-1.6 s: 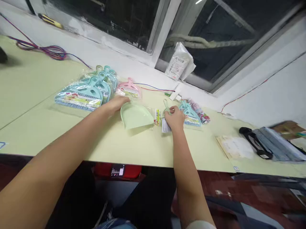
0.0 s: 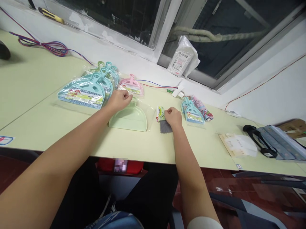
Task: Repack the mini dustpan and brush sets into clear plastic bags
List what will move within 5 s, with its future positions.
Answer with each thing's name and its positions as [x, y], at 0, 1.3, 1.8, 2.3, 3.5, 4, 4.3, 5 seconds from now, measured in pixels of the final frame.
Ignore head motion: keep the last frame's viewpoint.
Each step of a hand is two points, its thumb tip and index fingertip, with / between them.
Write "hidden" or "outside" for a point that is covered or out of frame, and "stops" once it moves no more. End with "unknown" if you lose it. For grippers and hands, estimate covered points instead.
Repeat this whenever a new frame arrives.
light green mini dustpan: [130, 119] [130, 119] [130, 119] [130, 119] [133, 115] [138, 111] [140, 115] [144, 119]
green mini brush with grey bristles: [165, 123] [165, 123] [165, 123] [165, 123] [165, 120] [168, 109] [152, 115] [146, 120]
left hand: [130, 97]/[124, 100] [131, 104]/[126, 106] [132, 104]/[126, 106] [131, 104]/[127, 106] [133, 99]/[130, 102] [131, 91]/[131, 96] [139, 95]/[139, 95] [149, 103]/[147, 104]
right hand: [166, 111]/[167, 114] [113, 165]/[134, 160] unknown

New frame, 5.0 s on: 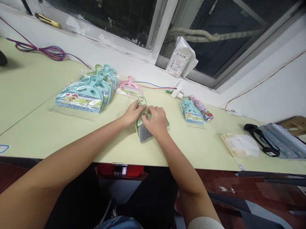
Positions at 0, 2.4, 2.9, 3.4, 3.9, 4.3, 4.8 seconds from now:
light green mini dustpan: [142, 122] [135, 106] [136, 107] [135, 108] [135, 109] [131, 103] [131, 104]
green mini brush with grey bristles: [145, 123] [136, 109] [137, 110] [137, 110] [137, 111] [133, 105] [132, 106]
colourful paper label card: [158, 116] [158, 116] [158, 116] [158, 116] [158, 116] [158, 110] [166, 108]
left hand: [147, 105]/[146, 106] [126, 95]/[124, 92] [126, 97]/[126, 94] [127, 97]/[127, 94] [127, 98]/[126, 95] [122, 94]/[120, 92] [121, 94]/[119, 93]

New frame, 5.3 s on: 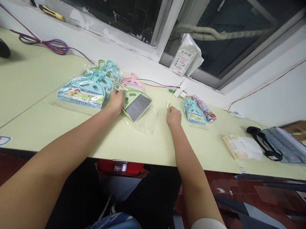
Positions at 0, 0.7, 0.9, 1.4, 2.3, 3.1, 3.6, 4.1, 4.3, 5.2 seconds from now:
light green mini dustpan: [134, 102] [143, 106] [143, 107] [142, 100] [141, 99] [141, 99] [146, 104] [146, 103] [147, 104] [170, 101]
green mini brush with grey bristles: [136, 104] [145, 108] [144, 109] [145, 102] [144, 101] [144, 102] [149, 106] [148, 106] [149, 106] [172, 103]
colourful paper label card: [169, 106] [161, 106] [152, 98] [149, 100] [147, 101] [146, 102] [150, 106] [150, 106] [151, 106] [173, 103]
left hand: [125, 91]/[123, 90] [137, 99]/[138, 98] [138, 99]/[138, 96] [145, 102]/[139, 95] [144, 104]/[140, 100] [145, 104]/[139, 100] unknown
right hand: [170, 110]/[169, 109] [160, 106]/[156, 100] [154, 109]/[149, 103] [148, 111]/[143, 107] [144, 114]/[139, 111] [149, 108]/[150, 102] [153, 102]/[152, 104] [152, 104]/[153, 105] [153, 103]/[154, 104] [175, 103]/[175, 103]

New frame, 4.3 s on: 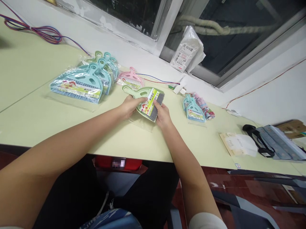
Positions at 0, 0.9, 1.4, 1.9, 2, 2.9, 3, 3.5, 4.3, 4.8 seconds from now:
light green mini dustpan: [146, 99] [169, 98] [170, 98] [169, 99] [170, 99] [162, 102] [161, 102] [160, 105] [154, 104] [152, 102]
green mini brush with grey bristles: [149, 102] [172, 100] [173, 100] [172, 101] [172, 101] [165, 103] [164, 103] [163, 106] [157, 105] [155, 104]
colourful paper label card: [150, 102] [173, 99] [174, 99] [173, 100] [173, 100] [167, 102] [166, 102] [165, 105] [158, 103] [156, 103]
clear plastic bag: [143, 122] [143, 122] [146, 119] [144, 115] [144, 115] [138, 108] [137, 104] [133, 96] [135, 100] [140, 102]
left hand: [149, 99]/[144, 95] [141, 100]/[140, 101] [151, 115]/[148, 113] [147, 117]/[145, 110] [145, 116]/[144, 111] [142, 110]/[140, 111] [140, 105]/[139, 108] [138, 100]/[137, 102] [144, 102]/[143, 104] [144, 96]/[145, 96]
right hand: [153, 99]/[154, 100] [175, 100]/[175, 99] [176, 100]/[177, 99] [175, 100]/[176, 99] [175, 100]/[176, 99] [169, 101]/[168, 100] [168, 101]/[167, 101] [166, 102]/[167, 103] [159, 100]/[161, 102] [158, 101]/[159, 102]

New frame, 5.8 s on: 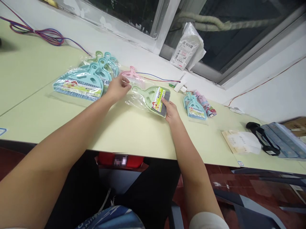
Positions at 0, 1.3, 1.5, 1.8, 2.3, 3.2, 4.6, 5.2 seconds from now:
light green mini dustpan: [153, 99] [154, 99] [153, 99] [152, 99] [153, 101] [147, 104] [146, 104] [150, 101]
green mini brush with grey bristles: [156, 101] [156, 101] [156, 101] [155, 101] [156, 103] [150, 105] [149, 105] [154, 103]
colourful paper label card: [159, 99] [159, 100] [158, 100] [158, 101] [158, 102] [149, 104] [147, 105] [154, 102]
clear plastic bag: [141, 97] [140, 97] [140, 97] [139, 96] [140, 97] [139, 97] [141, 104] [142, 96]
left hand: [130, 90]/[129, 83] [134, 89]/[130, 86] [135, 89]/[129, 85] [135, 89]/[130, 85] [136, 90]/[133, 86] [144, 102]/[141, 99] [143, 100]/[146, 95] [146, 109]/[150, 97]
right hand: [160, 97]/[161, 98] [160, 98]/[160, 99] [160, 98]/[160, 99] [159, 98]/[159, 99] [159, 100]/[159, 99] [149, 101]/[151, 101] [148, 102]/[150, 101] [155, 98]/[156, 99]

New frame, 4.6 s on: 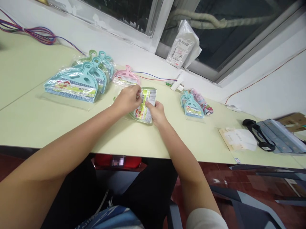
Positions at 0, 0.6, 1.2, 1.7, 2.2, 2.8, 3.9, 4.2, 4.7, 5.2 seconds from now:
light green mini dustpan: [142, 104] [147, 101] [148, 98] [148, 97] [147, 97] [147, 98] [145, 95] [143, 93] stops
green mini brush with grey bristles: [145, 105] [150, 102] [151, 100] [151, 99] [150, 99] [150, 99] [148, 96] [146, 95] stops
colourful paper label card: [143, 104] [150, 101] [152, 99] [153, 99] [152, 98] [152, 99] [150, 96] [148, 95] stops
clear plastic bag: [137, 104] [138, 96] [142, 97] [141, 96] [140, 96] [140, 97] [140, 95] [139, 94] [141, 95] [142, 95]
left hand: [139, 100]/[142, 95] [142, 109]/[146, 97] [124, 79]/[122, 79] [129, 85]/[128, 87] [127, 84]/[127, 87] unknown
right hand: [144, 101]/[146, 101] [151, 98]/[153, 98] [155, 96]/[157, 97] [155, 96]/[157, 97] [156, 94]/[157, 96] [158, 94]/[158, 97] [160, 96]/[160, 97] [153, 101]/[158, 95] [157, 98]/[159, 96] [162, 98]/[164, 97]

